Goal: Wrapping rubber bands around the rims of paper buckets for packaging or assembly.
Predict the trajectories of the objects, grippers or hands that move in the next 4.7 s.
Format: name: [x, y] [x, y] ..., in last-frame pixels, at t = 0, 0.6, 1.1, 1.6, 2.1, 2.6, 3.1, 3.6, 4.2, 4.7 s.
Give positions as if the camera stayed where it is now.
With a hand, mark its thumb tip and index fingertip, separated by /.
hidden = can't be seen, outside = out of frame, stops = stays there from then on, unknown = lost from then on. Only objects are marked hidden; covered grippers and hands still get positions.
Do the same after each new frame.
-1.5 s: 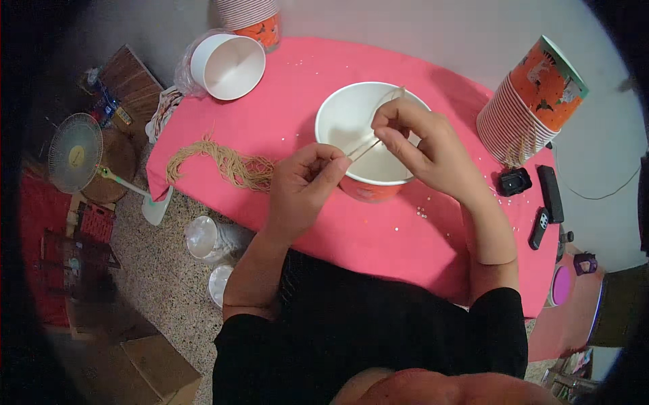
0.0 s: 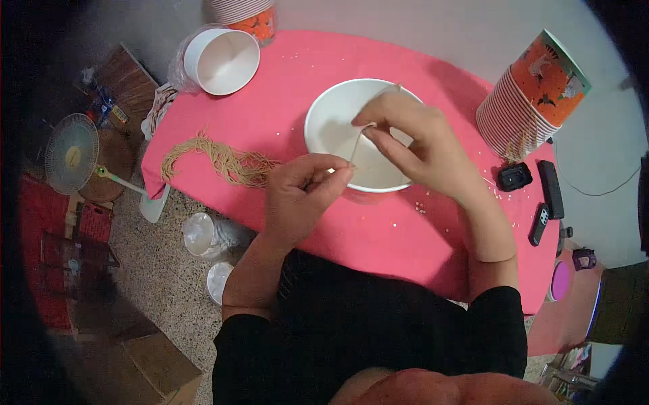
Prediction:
piece of tan twine: [359, 138] [351, 159] [342, 178] [337, 174] [340, 174] [345, 183] [332, 177] [337, 170] [347, 162] [352, 160]
left hand: [343, 173]/[345, 168] [335, 168]/[336, 160] [335, 184]/[335, 176] [340, 188]/[339, 175] [340, 181]/[336, 180] [340, 184]/[335, 180] [328, 179]/[326, 172] [327, 175]/[330, 171] [334, 186]/[332, 185] [328, 176]/[326, 167]
right hand: [373, 136]/[367, 128] [370, 166]/[372, 156] [353, 184]/[354, 175] [348, 180]/[351, 174] [349, 175]/[358, 172] [348, 180]/[368, 176] [344, 188]/[345, 178] [349, 178]/[349, 171] [360, 167]/[364, 158] [362, 169]/[372, 157]

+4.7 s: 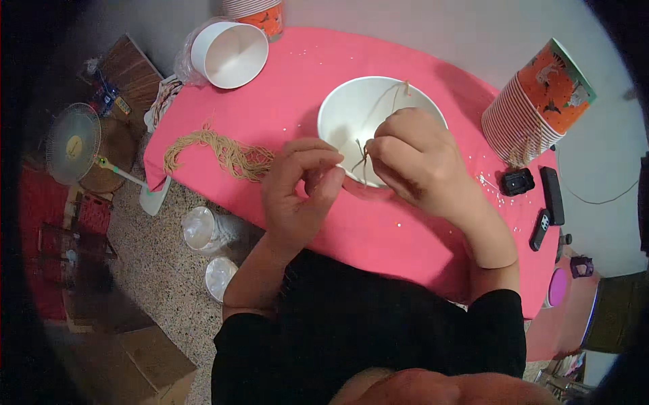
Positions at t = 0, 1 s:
left hand: [339, 172]/[337, 162] [354, 167]/[352, 159]

